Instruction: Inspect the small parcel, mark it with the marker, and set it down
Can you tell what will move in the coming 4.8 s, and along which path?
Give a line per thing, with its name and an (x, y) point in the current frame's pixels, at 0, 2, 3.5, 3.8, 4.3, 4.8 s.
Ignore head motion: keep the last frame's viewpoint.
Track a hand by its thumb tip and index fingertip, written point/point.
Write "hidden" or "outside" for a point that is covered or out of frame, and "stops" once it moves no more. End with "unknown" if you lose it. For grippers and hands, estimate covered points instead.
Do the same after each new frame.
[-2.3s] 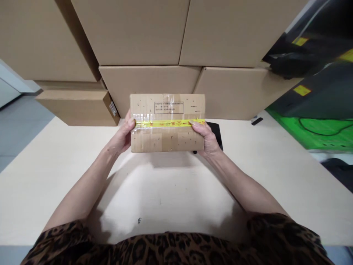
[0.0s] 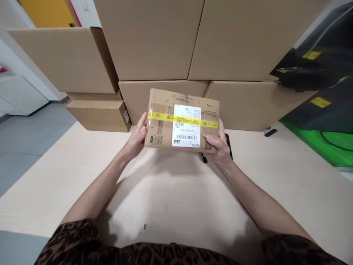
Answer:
small SF cardboard parcel with yellow tape: (183, 121) (182, 130) (179, 124) stops
right hand: (203, 136)/(210, 110) (189, 155)/(221, 108) (208, 130)/(198, 116) (205, 133)/(197, 115) stops

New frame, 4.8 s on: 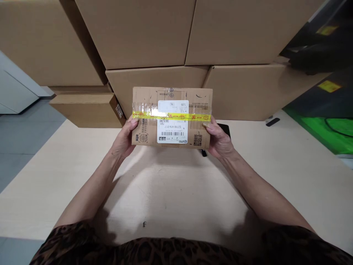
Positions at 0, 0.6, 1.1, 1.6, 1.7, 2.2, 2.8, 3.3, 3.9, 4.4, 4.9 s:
small SF cardboard parcel with yellow tape: (172, 118) (172, 117) (172, 118) (173, 126) (173, 126) (178, 111) (160, 129) (159, 147) (184, 131) (176, 120) (172, 123)
left hand: (137, 119)/(143, 119) (136, 118)/(143, 119) (135, 119)/(145, 116) (143, 128)/(145, 110) (137, 124)/(143, 108) (120, 109)/(149, 111) (124, 112)/(135, 116) (124, 111)/(140, 108) (155, 141)/(154, 114) (148, 129)/(146, 109) (126, 110)/(141, 110)
right hand: (203, 126)/(197, 108) (204, 125)/(198, 108) (202, 128)/(198, 108) (195, 135)/(192, 113) (196, 134)/(192, 113) (192, 140)/(202, 112) (218, 136)/(198, 109) (190, 130)/(178, 129) (211, 122)/(213, 111) (197, 133)/(200, 107) (183, 154)/(216, 109)

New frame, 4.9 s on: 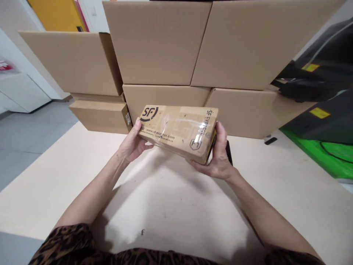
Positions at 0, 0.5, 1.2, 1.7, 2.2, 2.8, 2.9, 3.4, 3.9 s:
small SF cardboard parcel with yellow tape: (178, 133) (183, 140) (191, 128) (187, 139) (181, 129) (170, 131) (171, 134) (181, 149) (184, 141)
left hand: (138, 118)/(150, 119) (154, 137)/(153, 119) unknown
right hand: (186, 163)/(218, 124) (232, 141)/(218, 119) (217, 130)/(206, 126) (208, 149)/(225, 113) (224, 127)/(202, 124) (196, 138)/(195, 126) (189, 153)/(201, 120) unknown

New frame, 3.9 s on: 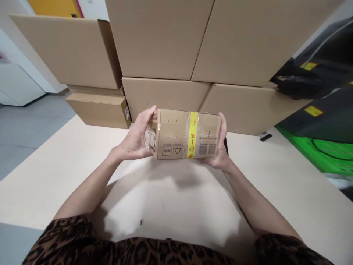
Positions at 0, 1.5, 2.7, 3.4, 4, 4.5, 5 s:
small SF cardboard parcel with yellow tape: (184, 135) (175, 130) (165, 140) (176, 135) (189, 132) (191, 128) (184, 127)
left hand: (163, 156)/(155, 107) (119, 114)/(142, 98) (180, 172)/(184, 127) (168, 156)/(174, 120) (172, 153)/(172, 118) (170, 152)/(166, 116) (161, 130)/(153, 113)
right hand: (188, 161)/(218, 115) (188, 167)/(220, 115) (179, 172)/(200, 123) (195, 162)/(217, 112) (211, 133)/(211, 120) (213, 129)/(209, 119) unknown

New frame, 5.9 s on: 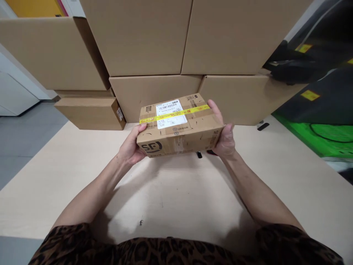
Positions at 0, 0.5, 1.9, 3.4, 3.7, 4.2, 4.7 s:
small SF cardboard parcel with yellow tape: (179, 126) (175, 134) (167, 122) (166, 129) stops
black marker pen: (199, 154) (199, 154) (199, 154) (226, 124) (223, 124) (236, 154) (194, 177)
left hand: (148, 123)/(161, 124) (133, 128)/(137, 106) (156, 151)/(133, 107) (154, 155)/(136, 115) (155, 156)/(137, 115) (155, 154)/(137, 113) (153, 143)/(139, 108)
right hand: (229, 125)/(206, 100) (210, 114)/(193, 116) (205, 118)/(201, 120) (206, 119)/(205, 124) (197, 119)/(202, 126) (208, 147)/(205, 150) (198, 167)/(187, 167)

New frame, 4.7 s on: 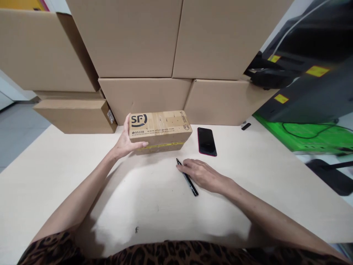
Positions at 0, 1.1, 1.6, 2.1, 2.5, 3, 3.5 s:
black smartphone with red edge: (207, 141) (202, 137) (205, 134) (189, 109) (181, 110) (184, 113) (184, 118)
left hand: (146, 146)/(131, 111) (130, 136)/(113, 105) (142, 148)/(111, 113) unknown
right hand: (191, 167)/(180, 168) (198, 146)/(213, 133) (206, 129)/(216, 136) (195, 125)/(200, 106) (186, 121)/(185, 104) (183, 127)/(182, 110) (184, 126)/(185, 117)

